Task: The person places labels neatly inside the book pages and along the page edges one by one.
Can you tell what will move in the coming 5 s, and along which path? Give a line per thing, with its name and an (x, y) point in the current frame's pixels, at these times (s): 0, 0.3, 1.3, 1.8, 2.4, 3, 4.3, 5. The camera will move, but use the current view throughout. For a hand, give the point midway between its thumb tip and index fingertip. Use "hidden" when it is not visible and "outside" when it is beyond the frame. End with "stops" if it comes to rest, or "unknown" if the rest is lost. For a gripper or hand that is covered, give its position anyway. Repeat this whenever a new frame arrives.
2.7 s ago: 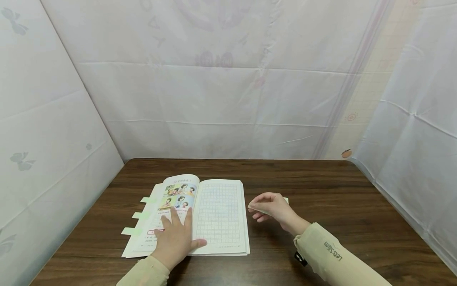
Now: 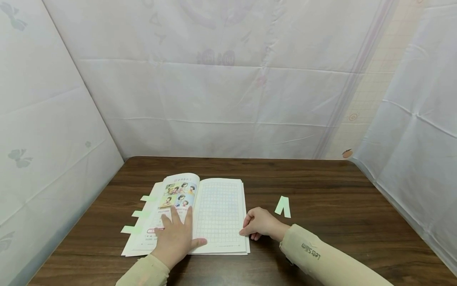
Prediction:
light green sticky label: (243, 232) (244, 232) (244, 232) (243, 231) (248, 232) (253, 230) stops
right hand: (236, 233) (237, 233) (236, 232) (237, 234) (245, 235) (256, 213) (273, 207) (275, 205)

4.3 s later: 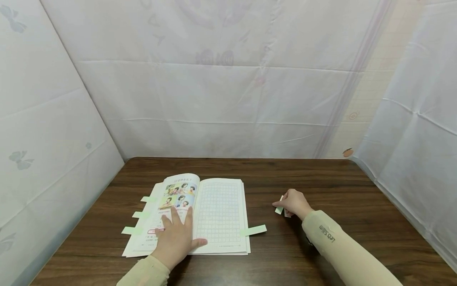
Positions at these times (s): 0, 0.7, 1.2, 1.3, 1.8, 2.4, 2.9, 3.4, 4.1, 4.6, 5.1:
light green sticky label: (288, 214) hidden hidden hidden (289, 214) (289, 212) (289, 210) (290, 209) (291, 208) (292, 205) (289, 203)
right hand: (274, 207) (276, 205) (277, 205) (277, 205) (276, 208) (275, 206) (282, 203) (285, 204) (285, 204) (285, 200) (282, 195)

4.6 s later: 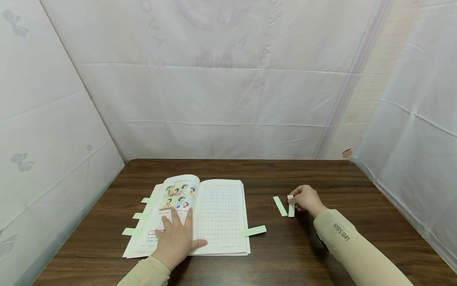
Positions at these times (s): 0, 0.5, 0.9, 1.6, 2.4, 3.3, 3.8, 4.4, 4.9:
light green sticky label: (291, 206) (288, 203) (286, 203) (284, 199) (270, 200) (250, 207) (246, 209) stops
right hand: (284, 201) (282, 195) (277, 194) (268, 192) (258, 197) (242, 205) (237, 207) (235, 211) (234, 211)

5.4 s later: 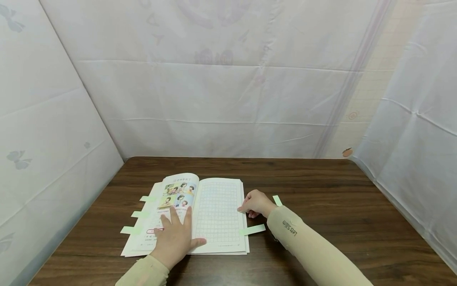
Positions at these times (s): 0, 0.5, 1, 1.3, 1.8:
right hand: (235, 211) (236, 210) (236, 210) (237, 211) (245, 204)

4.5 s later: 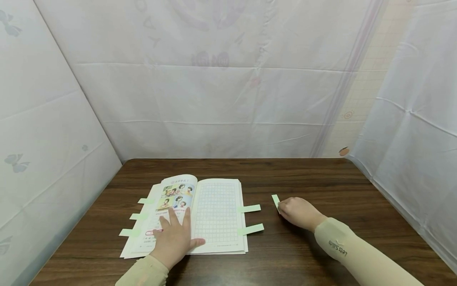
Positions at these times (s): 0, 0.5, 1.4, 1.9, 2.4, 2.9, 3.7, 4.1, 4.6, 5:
right hand: (277, 212) (273, 213) (272, 209) (273, 204) (270, 203) (269, 201) (272, 196) stops

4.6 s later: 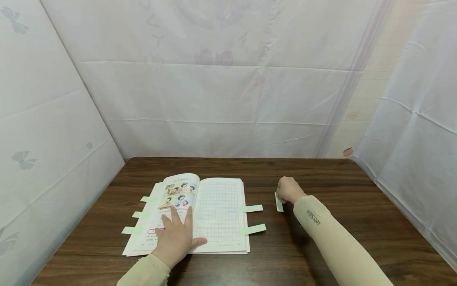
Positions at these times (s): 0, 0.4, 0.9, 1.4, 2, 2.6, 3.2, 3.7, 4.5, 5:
light green sticky label: hidden hidden hidden hidden hidden hidden (278, 196) (280, 196) (285, 194) (287, 193)

